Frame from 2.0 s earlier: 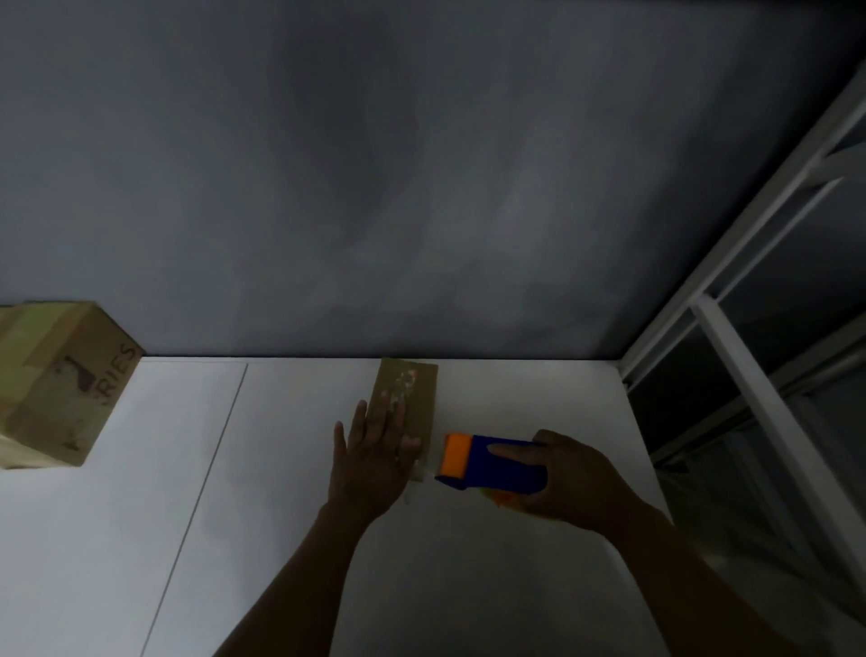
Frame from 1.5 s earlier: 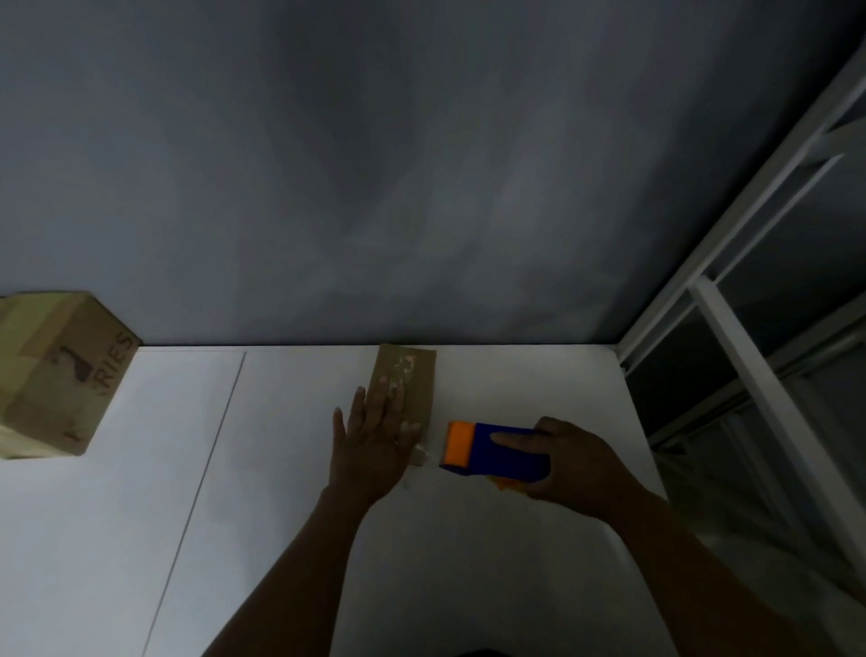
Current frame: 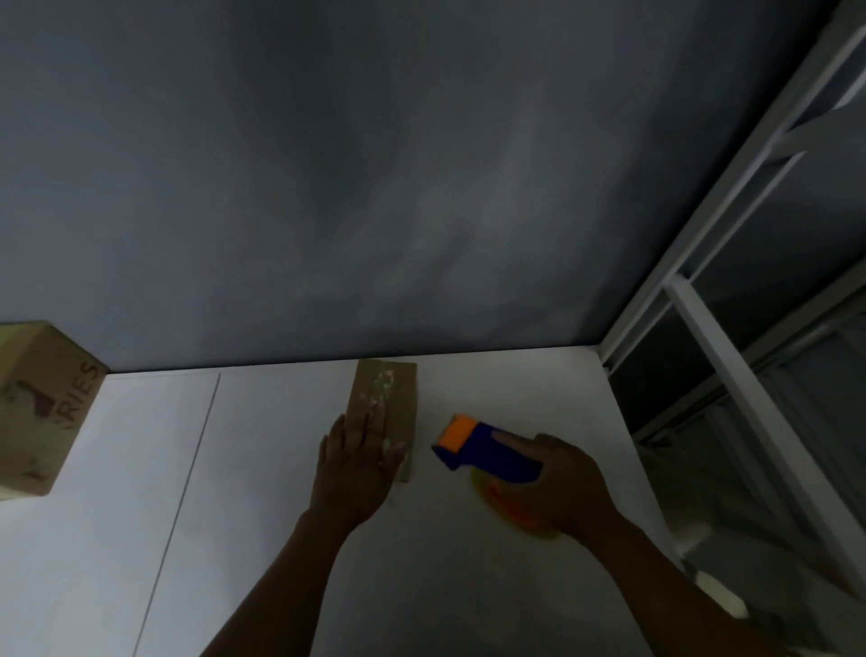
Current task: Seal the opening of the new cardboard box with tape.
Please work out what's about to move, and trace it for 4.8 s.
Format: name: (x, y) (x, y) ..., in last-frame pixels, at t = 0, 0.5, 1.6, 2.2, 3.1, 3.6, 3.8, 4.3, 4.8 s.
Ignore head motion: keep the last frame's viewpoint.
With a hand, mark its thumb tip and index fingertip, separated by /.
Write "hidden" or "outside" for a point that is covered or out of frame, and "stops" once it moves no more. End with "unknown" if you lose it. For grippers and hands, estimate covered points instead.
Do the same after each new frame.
small taped cardboard box with white scuffs: (382, 417) (381, 420) (376, 432) (377, 433) (378, 426) (381, 425) (384, 425) (383, 422) (397, 442)
left hand: (398, 442)/(375, 411) (404, 436)/(385, 401) (375, 453)/(373, 418) (381, 456)/(373, 413) (360, 463)/(353, 435) (361, 467)/(358, 425) (366, 473)/(367, 441) (379, 482)/(369, 460) (392, 501)/(360, 421)
right hand: (488, 481)/(493, 425) (479, 463)/(491, 432) (402, 479)/(400, 485) (402, 481)/(401, 487) (403, 457)/(403, 425) (413, 451)/(402, 423) (418, 473)/(402, 442) (390, 450)/(395, 443) (413, 462)/(405, 463)

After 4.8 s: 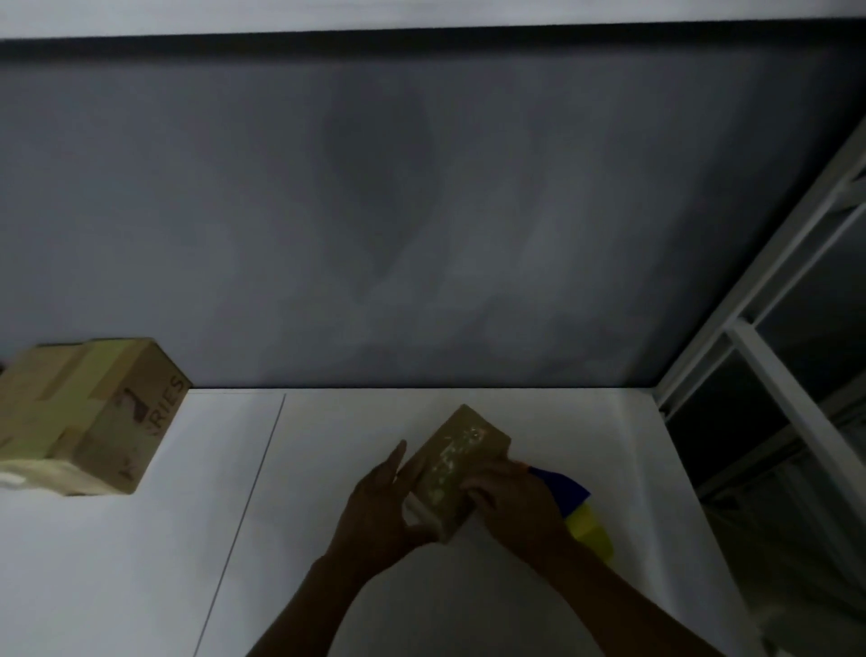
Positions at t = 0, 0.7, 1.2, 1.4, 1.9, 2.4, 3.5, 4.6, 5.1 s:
small taped cardboard box with white scuffs: (452, 469) (429, 460) (418, 460) (418, 461) (445, 457) (445, 462) stops
blue and orange tape dispenser with yellow roll: (571, 508) (571, 508) (571, 508) (571, 508) (545, 504) (587, 501) (478, 491) (533, 486) (525, 483)
left hand: (447, 526)/(417, 445) (379, 465)/(389, 443) (407, 472)/(373, 433) (425, 483)/(372, 425) (440, 475)/(432, 433) (444, 459)/(448, 446) (397, 462)/(408, 459) (407, 483)/(406, 485) (408, 484)/(408, 494)
right hand: (468, 489)/(459, 490) (471, 499)/(457, 466) (462, 487)/(458, 441) (461, 504)/(454, 455) (535, 513)/(555, 463) (583, 513)/(590, 453) (506, 521)/(490, 435) (544, 512)/(538, 463) (535, 515)/(536, 469)

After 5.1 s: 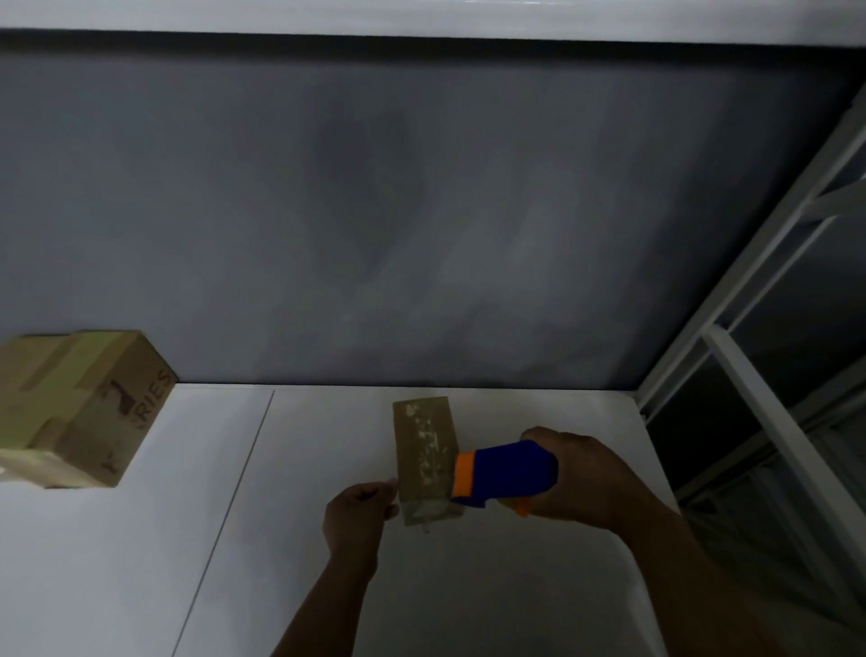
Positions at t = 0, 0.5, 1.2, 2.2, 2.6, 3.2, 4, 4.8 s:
small taped cardboard box with white scuffs: (426, 459) (426, 459) (418, 448) (424, 448) (431, 449) (430, 449) (445, 434) (441, 433)
blue and orange tape dispenser with yellow roll: (507, 474) (508, 489) (491, 500) (532, 502) (522, 500) (512, 506) (492, 504) (507, 470)
left hand: (394, 479)/(393, 488) (391, 473)/(356, 459) (410, 463)/(404, 430) (420, 468)/(418, 434) (438, 466)/(428, 438) (447, 481)/(425, 445) (451, 471)/(439, 425) (450, 460)/(438, 437)
right hand: (517, 508)/(519, 464) (518, 516)/(511, 461) (494, 522)/(490, 447) (539, 531)/(526, 471) (526, 531)/(511, 471) (500, 496)/(491, 463) (490, 519)/(478, 470) (504, 482)/(510, 423)

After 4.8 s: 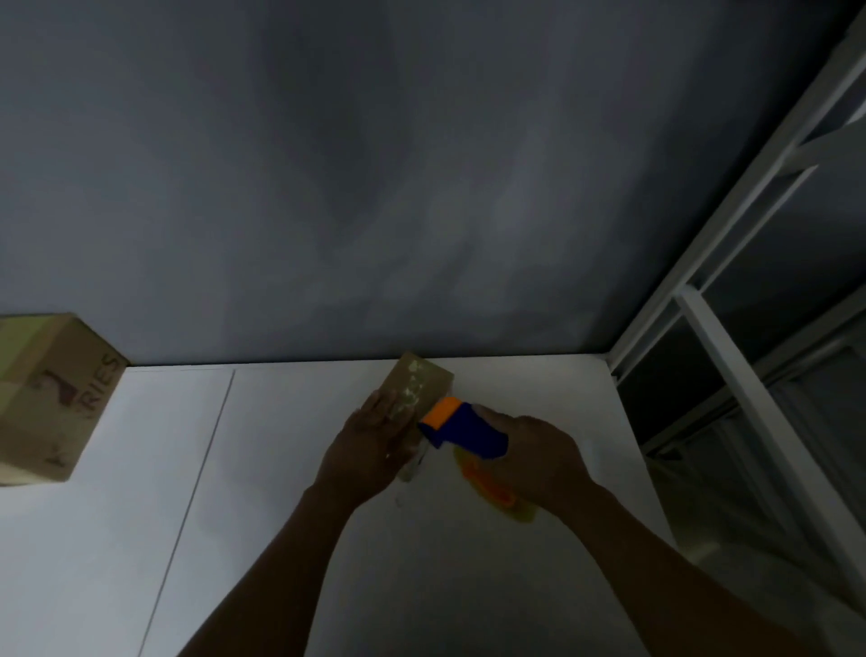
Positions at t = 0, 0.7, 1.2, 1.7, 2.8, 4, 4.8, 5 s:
small taped cardboard box with white scuffs: (409, 409) (389, 431) (389, 440) (385, 441) (393, 436) (393, 435) (392, 454) (392, 455)
blue and orange tape dispenser with yellow roll: (474, 447) (501, 482) (516, 476) stops
left hand: (418, 438)/(407, 412) (394, 454)/(382, 411) (378, 493)/(385, 453) (378, 453)/(382, 419) (373, 475)/(365, 450) (370, 480)/(376, 461) (386, 498)/(375, 437) (380, 501)/(371, 443)
right hand: (473, 457)/(478, 396) (514, 459)/(517, 461) (437, 462)/(434, 478) (432, 501)/(416, 464) (417, 465)/(417, 434) (429, 463)/(412, 411) (403, 437)/(418, 386) (406, 440)/(423, 387)

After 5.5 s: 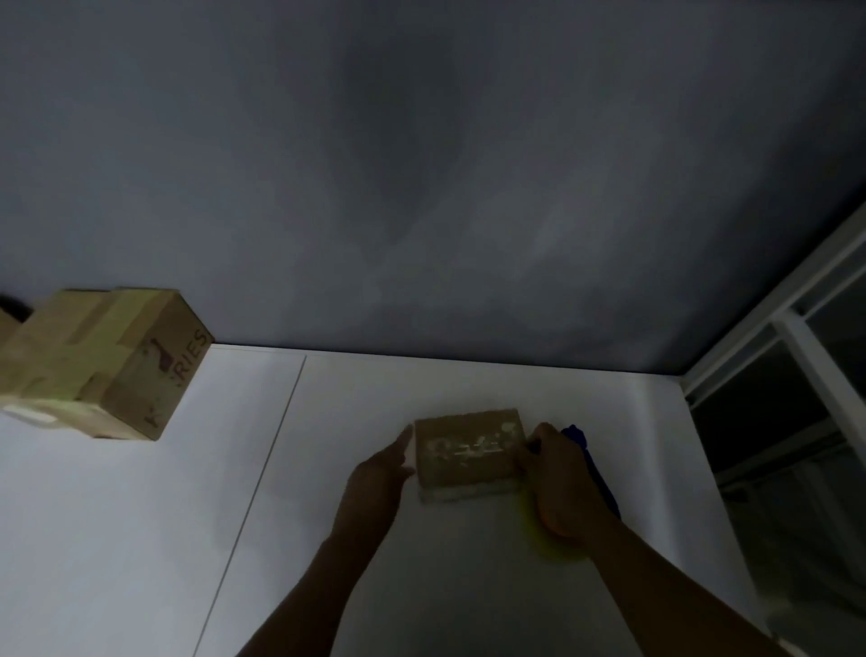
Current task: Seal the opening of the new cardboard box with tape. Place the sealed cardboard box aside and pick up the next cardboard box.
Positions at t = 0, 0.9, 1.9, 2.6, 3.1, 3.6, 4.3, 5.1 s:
small taped cardboard box with white scuffs: (470, 455) (452, 455) (445, 444) (178, 541) outside outside outside outside
left hand: (411, 468)/(411, 424) (414, 443)/(409, 401) (404, 459)/(396, 459) (125, 552)/(89, 544) outside outside outside outside
right hand: (511, 446)/(522, 458) (501, 452)/(512, 417) (489, 458)/(483, 444) (262, 519)/(270, 474) outside outside outside outside

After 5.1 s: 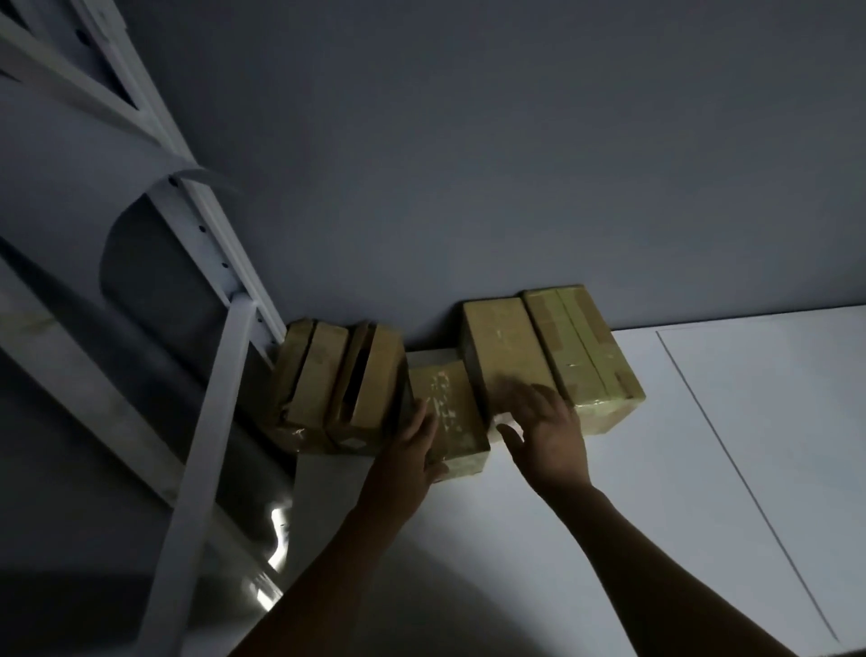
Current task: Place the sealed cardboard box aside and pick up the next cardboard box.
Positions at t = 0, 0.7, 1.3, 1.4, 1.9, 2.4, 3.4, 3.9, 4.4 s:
small taped cardboard box with white scuffs: (448, 416) (430, 380) (430, 380) (430, 380) (430, 380) (430, 380) (430, 380) hidden hidden
small cardboard box with open flaps: (368, 387) (368, 387) (379, 391) (377, 408) (369, 501) (398, 509) outside outside outside
left hand: (449, 460)/(435, 405) (413, 399)/(403, 368) (349, 396)/(343, 407) (344, 416)/(343, 432) (316, 524)/(288, 508) (338, 556)/(303, 526) outside outside outside
right hand: (503, 433)/(506, 406) (482, 390)/(484, 374) (406, 398)/(401, 371) (404, 392)/(402, 369) (395, 460)/(392, 426) (452, 508)/(460, 450) outside outside outside

